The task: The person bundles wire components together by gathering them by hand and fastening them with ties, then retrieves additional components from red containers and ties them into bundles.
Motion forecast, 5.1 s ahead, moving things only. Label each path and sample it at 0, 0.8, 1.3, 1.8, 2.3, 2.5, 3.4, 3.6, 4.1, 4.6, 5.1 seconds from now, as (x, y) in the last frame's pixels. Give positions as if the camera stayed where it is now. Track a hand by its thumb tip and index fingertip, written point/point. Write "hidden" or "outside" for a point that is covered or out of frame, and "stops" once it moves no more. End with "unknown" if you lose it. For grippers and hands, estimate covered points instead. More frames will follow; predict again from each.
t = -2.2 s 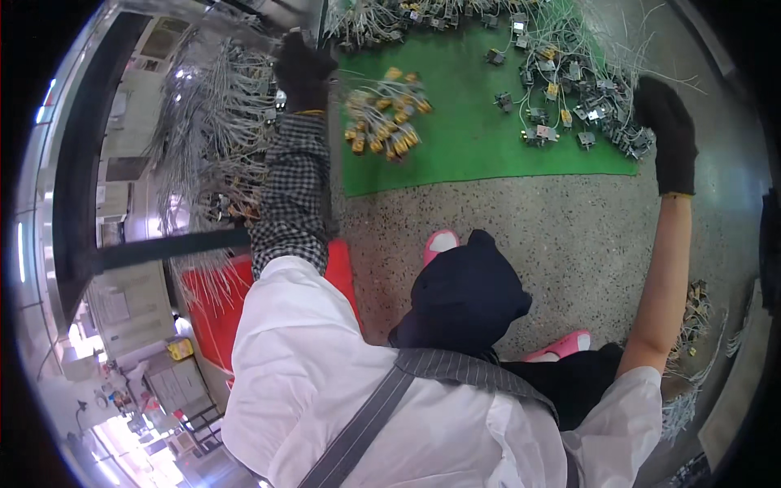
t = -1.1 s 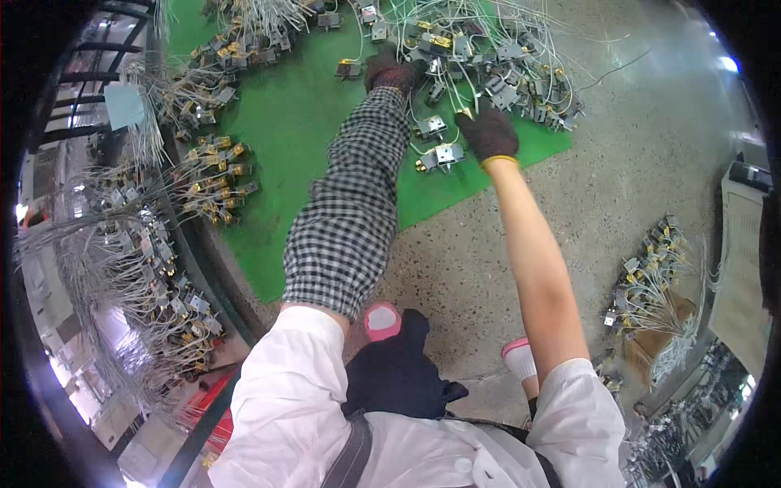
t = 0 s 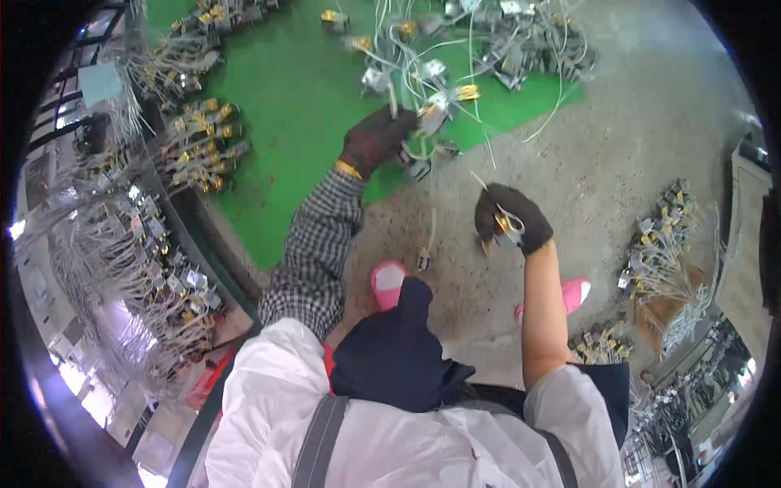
bunch of metal components with long wires: (409, 110) (435, 265) (428, 249) (426, 222) (414, 216) (422, 220) (414, 210) (408, 202) (415, 214) (423, 214) (432, 214)
left hand: (412, 127)/(416, 115) (451, 274)/(461, 274) (444, 215)/(445, 223) (437, 187)/(439, 199) (418, 167)/(427, 175) (423, 166)/(429, 182) (433, 169)/(438, 177) (412, 162)/(417, 168) (430, 186)/(435, 187) (429, 189)/(434, 186) (428, 177)/(439, 183)
right hand: (499, 191)/(492, 208) (504, 220)/(498, 232) (433, 283)/(436, 258) (461, 176)/(474, 161) (435, 190)/(457, 169) (432, 107)/(468, 78) (408, 99)/(423, 70) (431, 136)/(432, 122) (424, 228)/(434, 204) (470, 144)/(469, 133) (445, 159)/(437, 151)

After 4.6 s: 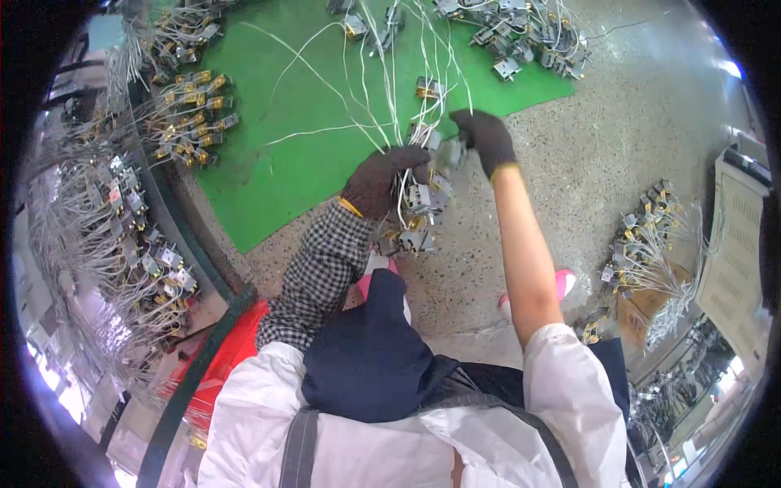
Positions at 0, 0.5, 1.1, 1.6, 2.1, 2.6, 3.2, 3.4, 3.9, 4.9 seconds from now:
bunch of metal components with long wires: (412, 189) (420, 191) (416, 193) (398, 185) (403, 184) (423, 187) (421, 175) (428, 177) (438, 170) (454, 178)
left hand: (420, 164)/(424, 162) (420, 152)/(429, 160) (433, 161)/(440, 167) (419, 153)/(423, 156) (412, 157)/(417, 151) (431, 137)/(423, 154) (414, 129)/(423, 141) (424, 130)/(433, 142) (451, 141)/(456, 136) (464, 142)/(475, 144)
right hand: (461, 126)/(459, 115) (436, 139)/(426, 131) (459, 132)/(451, 124) (415, 202)/(428, 188) (436, 163)/(442, 152) outside/(524, 1) (483, 54)/(484, 57) (473, 32)/(480, 39) (530, 89)/(552, 77) (535, 148)/(525, 139)

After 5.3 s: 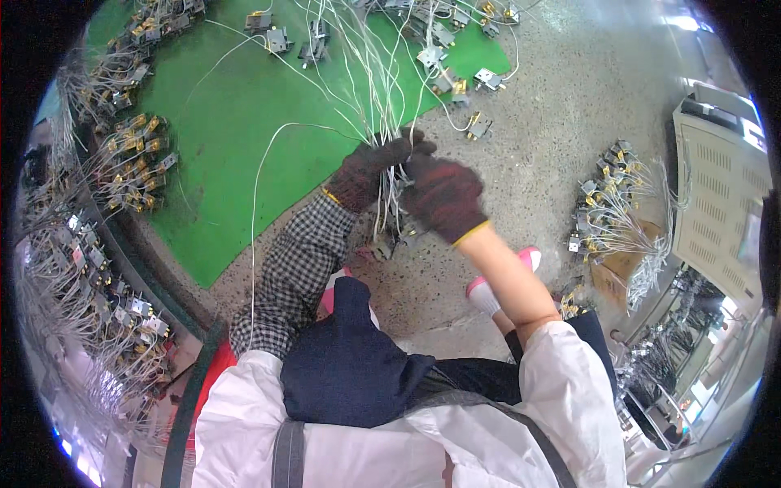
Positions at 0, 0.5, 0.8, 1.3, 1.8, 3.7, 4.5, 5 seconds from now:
bunch of metal components with long wires: (390, 183) (389, 196) (387, 196) (377, 196) (392, 192) (565, 287) (635, 249) (682, 272)
left hand: (408, 146)/(418, 146) (395, 144)/(408, 148) (394, 143)/(406, 149) (390, 154)/(405, 148) (405, 159)/(416, 167) (428, 118)/(427, 97) (623, 217)/(649, 204) (702, 327)/(706, 306)
right hand: (411, 193)/(424, 168) (418, 78)/(419, 68) (420, 92)/(411, 93) (464, 79)/(480, 82) (410, 223)/(421, 198) (596, 272)/(590, 267) (686, 239)/(693, 233) (704, 292)/(716, 279)

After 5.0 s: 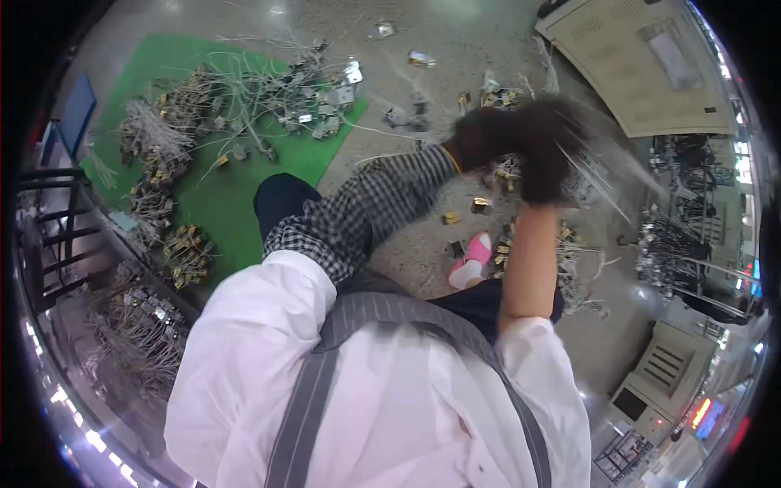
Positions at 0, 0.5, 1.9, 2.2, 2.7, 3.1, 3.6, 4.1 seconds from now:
bunch of metal components with long wires: (488, 134) (459, 157) (435, 166) (426, 181) (414, 146) (430, 156) (444, 164) (443, 158)
left hand: (540, 149)/(542, 134) (499, 90)/(501, 88) (464, 132)/(468, 120) (465, 133)/(465, 113) (377, 92)/(385, 83) (460, 78)/(461, 65) (447, 99)/(450, 88) (488, 104)/(486, 91)
right hand: (546, 127)/(549, 109) (535, 53)/(529, 32) (475, 85)/(463, 59) (466, 92)/(485, 87) (433, 51)/(447, 26) (488, 13)/outside (448, 68)/(443, 60) (627, 7)/outside

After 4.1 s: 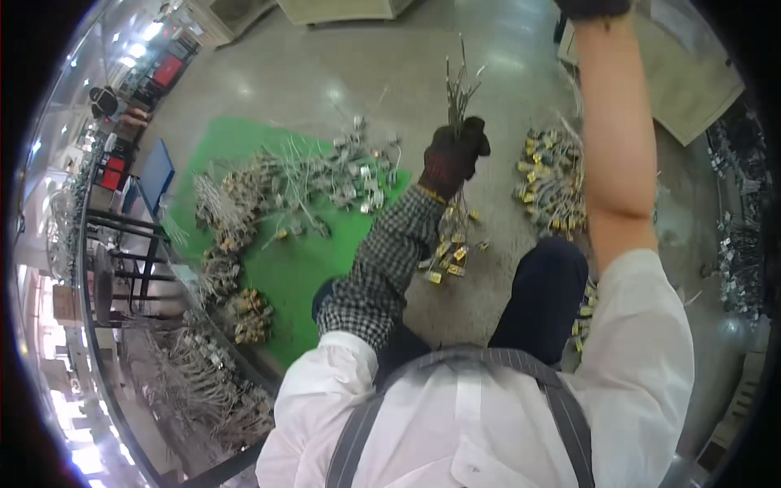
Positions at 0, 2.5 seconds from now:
left hand: (488, 137)/(484, 123) (421, 150)/(427, 134)
right hand: outside (591, 73)/(554, 41)

